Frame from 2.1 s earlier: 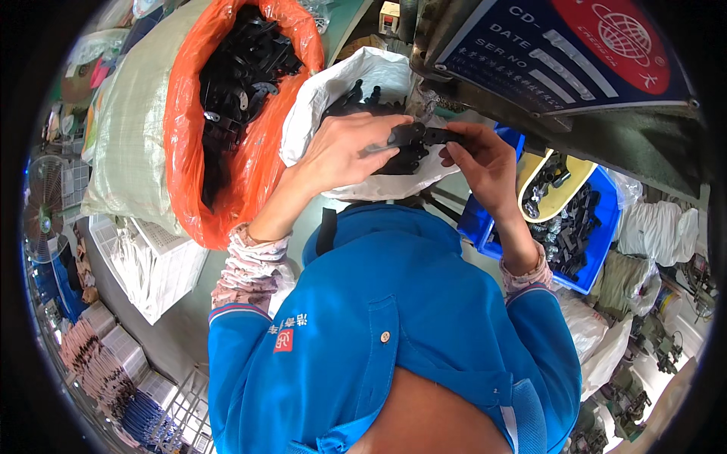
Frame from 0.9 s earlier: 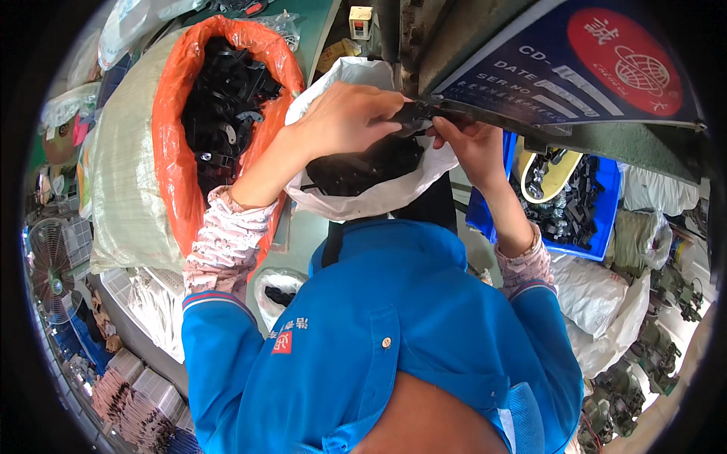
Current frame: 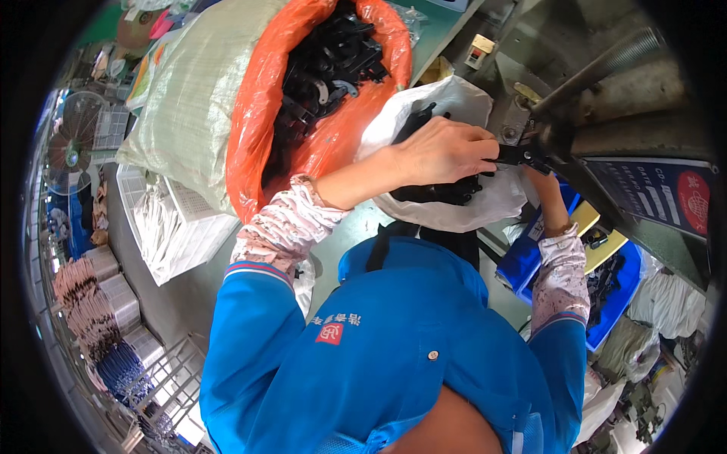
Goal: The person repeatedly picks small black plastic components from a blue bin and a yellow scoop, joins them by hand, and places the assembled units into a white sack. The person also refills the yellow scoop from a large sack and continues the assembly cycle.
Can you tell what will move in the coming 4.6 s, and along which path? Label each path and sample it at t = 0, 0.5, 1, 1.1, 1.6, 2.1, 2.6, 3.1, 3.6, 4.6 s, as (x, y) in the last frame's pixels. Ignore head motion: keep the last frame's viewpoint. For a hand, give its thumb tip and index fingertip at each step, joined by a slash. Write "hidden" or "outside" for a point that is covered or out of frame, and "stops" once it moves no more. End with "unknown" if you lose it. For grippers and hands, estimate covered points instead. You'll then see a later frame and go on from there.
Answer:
black plastic buckle strap: hidden hidden (266, 68) (277, 67) (430, 150) (486, 239) (536, 280) (541, 280) (550, 280) (553, 284)
left hand: (485, 172)/(487, 153) (300, 112)/(305, 107) (275, 74)/(271, 71) (280, 73)/(277, 68) (418, 147)/(432, 133) (503, 245)/(504, 231) (545, 293)/(544, 287) (551, 296)/(552, 285) (559, 294)/(560, 283) (559, 298)/(570, 284)
right hand: (523, 154)/(525, 145) (523, 152)/(525, 141) (528, 155)/(525, 149) (525, 158)/(523, 153) (512, 150)/(506, 145) (548, 296)/(550, 290) (555, 297)/(555, 290) (554, 294)/(553, 290) (568, 300)/(567, 294) (574, 304)/(578, 301)

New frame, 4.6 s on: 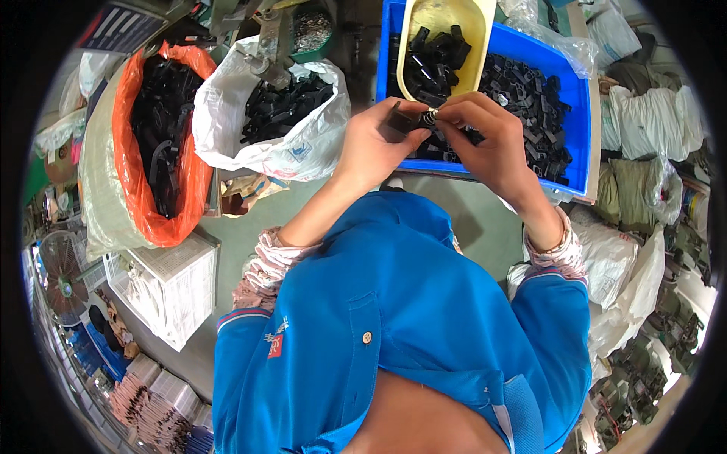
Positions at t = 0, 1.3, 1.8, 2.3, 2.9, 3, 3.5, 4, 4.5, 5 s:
black plastic buckle strap: (396, 124) (342, 107) (339, 108) (363, 137) (388, 147) (389, 147) (383, 145) (327, 125) (307, 101) (277, 104)
small black plastic clip: (469, 134) (395, 102) (396, 104) (429, 100) (411, 120) (411, 122) (394, 132) hidden hidden hidden
black plastic buckle lever: hidden hidden hidden hidden hidden hidden hidden hidden (437, 65) (310, 79)
small metal coil spring: (429, 117) (376, 100) (379, 105) (410, 104) hidden hidden hidden hidden hidden hidden
left hand: (425, 135)/(424, 110) (370, 105)/(365, 102) (370, 104)/(370, 101) (365, 127)/(380, 116) (390, 148)/(403, 136) (391, 147)/(403, 136) (384, 148)/(374, 145) (335, 131)/(322, 139) (313, 115)/(302, 121) (279, 118)/(267, 118)
right hand: (443, 126)/(443, 118) (412, 109)/(408, 96) (413, 108)/(408, 96) (449, 96)/(433, 86) (427, 111)/(420, 103) (423, 113)/(418, 105) (411, 147)/(398, 135) (439, 72)/(438, 59) (443, 61)/(435, 56) (314, 57)/(317, 71)

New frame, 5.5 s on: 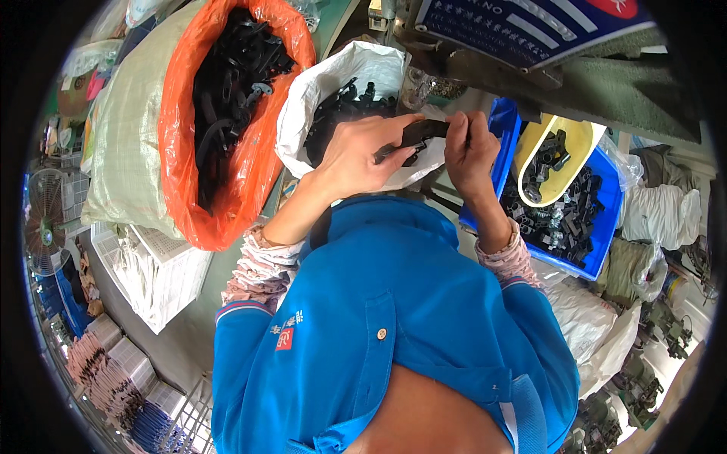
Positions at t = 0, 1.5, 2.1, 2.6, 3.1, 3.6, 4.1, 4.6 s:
black plastic buckle strap: (411, 135) (409, 89) (412, 95) (407, 95) (410, 93) hidden hidden hidden
black plastic buckle strap: hidden hidden hidden hidden hidden hidden (196, 155) (381, 194)
black plastic buckle lever: (440, 129) (432, 89) (432, 92) (435, 96) (434, 95) hidden hidden hidden
left hand: (403, 151)/(397, 142) (402, 107)/(409, 82) (404, 108)/(412, 80) (391, 115)/(386, 101) (395, 116)/(390, 103) (302, 128)/(290, 98) (214, 150)/(202, 138) (385, 177)/(394, 160)
right hand: (449, 115)/(455, 124) (450, 79)/(442, 74) (444, 90)/(441, 84) (447, 81)/(444, 72) (442, 89)/(436, 74) (462, 80)/(458, 66) (439, 82)/(433, 83) (444, 135)/(438, 133)

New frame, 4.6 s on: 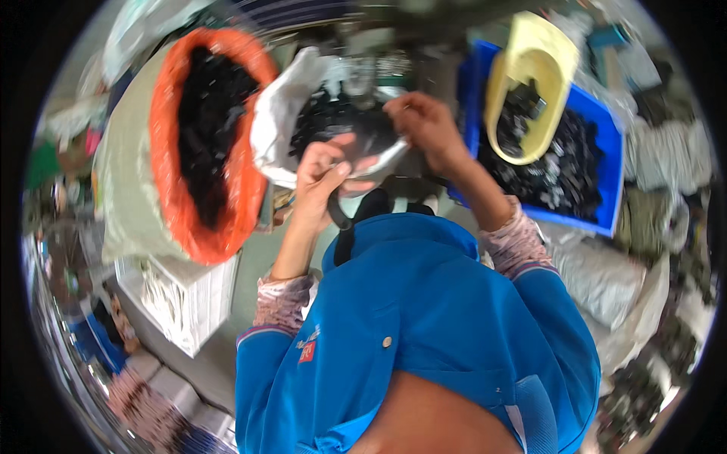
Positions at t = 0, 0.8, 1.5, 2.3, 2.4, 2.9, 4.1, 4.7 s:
black plastic buckle strap: (338, 182) (323, 184) (322, 152) (336, 161) (343, 162) (433, 173) (492, 170) (451, 169)
small metal coil spring: hidden hidden hidden hidden hidden (552, 142) (536, 173) (470, 155)
left hand: (339, 166)/(344, 148) (338, 198)/(319, 155) (332, 166)/(324, 127) (343, 176)/(338, 140) (349, 179)/(346, 145) (451, 176)/(447, 170) (507, 189)/(507, 168) (479, 174)/(463, 146)
right hand: (391, 111)/(387, 112) (383, 61)/(381, 55) (418, 53)/(415, 46) (342, 75)/(345, 74) (343, 81)/(346, 75) (545, 156)/(546, 145) (539, 182)/(538, 172) (494, 153)/(479, 136)

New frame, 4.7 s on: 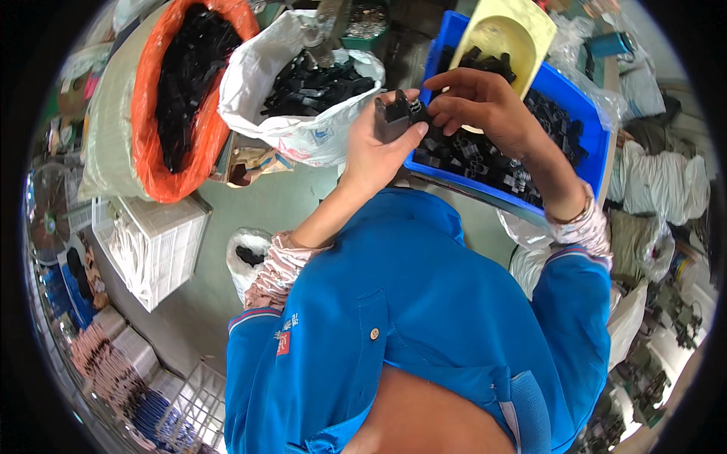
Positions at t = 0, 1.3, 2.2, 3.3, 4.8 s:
black plastic buckle strap: (393, 120) (339, 96) (390, 141) (380, 131) (306, 64)
small black plastic clip: hidden (393, 83) (414, 116) hidden hidden
small metal coil spring: (416, 108) (374, 88) hidden hidden hidden
left hand: (423, 129)/(410, 99) (345, 89)/(353, 80) (393, 141)/(404, 124) (381, 136)/(363, 135) (299, 82)/(289, 76)
right hand: (440, 106)/(430, 92) (414, 79)/(403, 69) (430, 109)/(423, 100) (499, 84)/(491, 69) (333, 69)/(335, 50)

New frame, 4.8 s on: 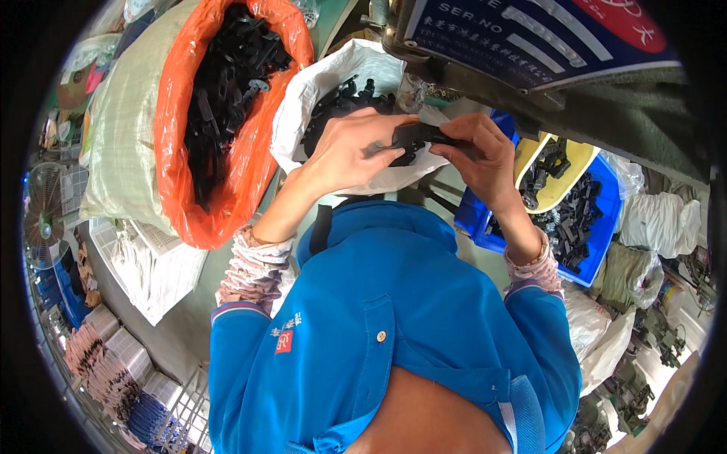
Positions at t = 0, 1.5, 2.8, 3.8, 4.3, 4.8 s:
black plastic buckle strap: (407, 136) (404, 97) hidden hidden hidden hidden
black plastic buckle strap: hidden hidden (365, 141) (504, 236) (496, 231) (508, 228)
black plastic buckle lever: (445, 138) (436, 100) hidden hidden hidden hidden
small metal coil spring: hidden hidden hidden hidden (554, 197) (539, 234)
left hand: (393, 152)/(384, 144) (387, 116)/(388, 99) (350, 128)/(368, 112) (509, 254)/(511, 240) (512, 232)/(516, 218) (519, 244)/(527, 226)
right hand: (436, 151)/(443, 132) (455, 98)/(452, 78) (444, 127)/(447, 114) (523, 255)/(523, 245) (553, 200)/(553, 194) (545, 240)/(543, 233)

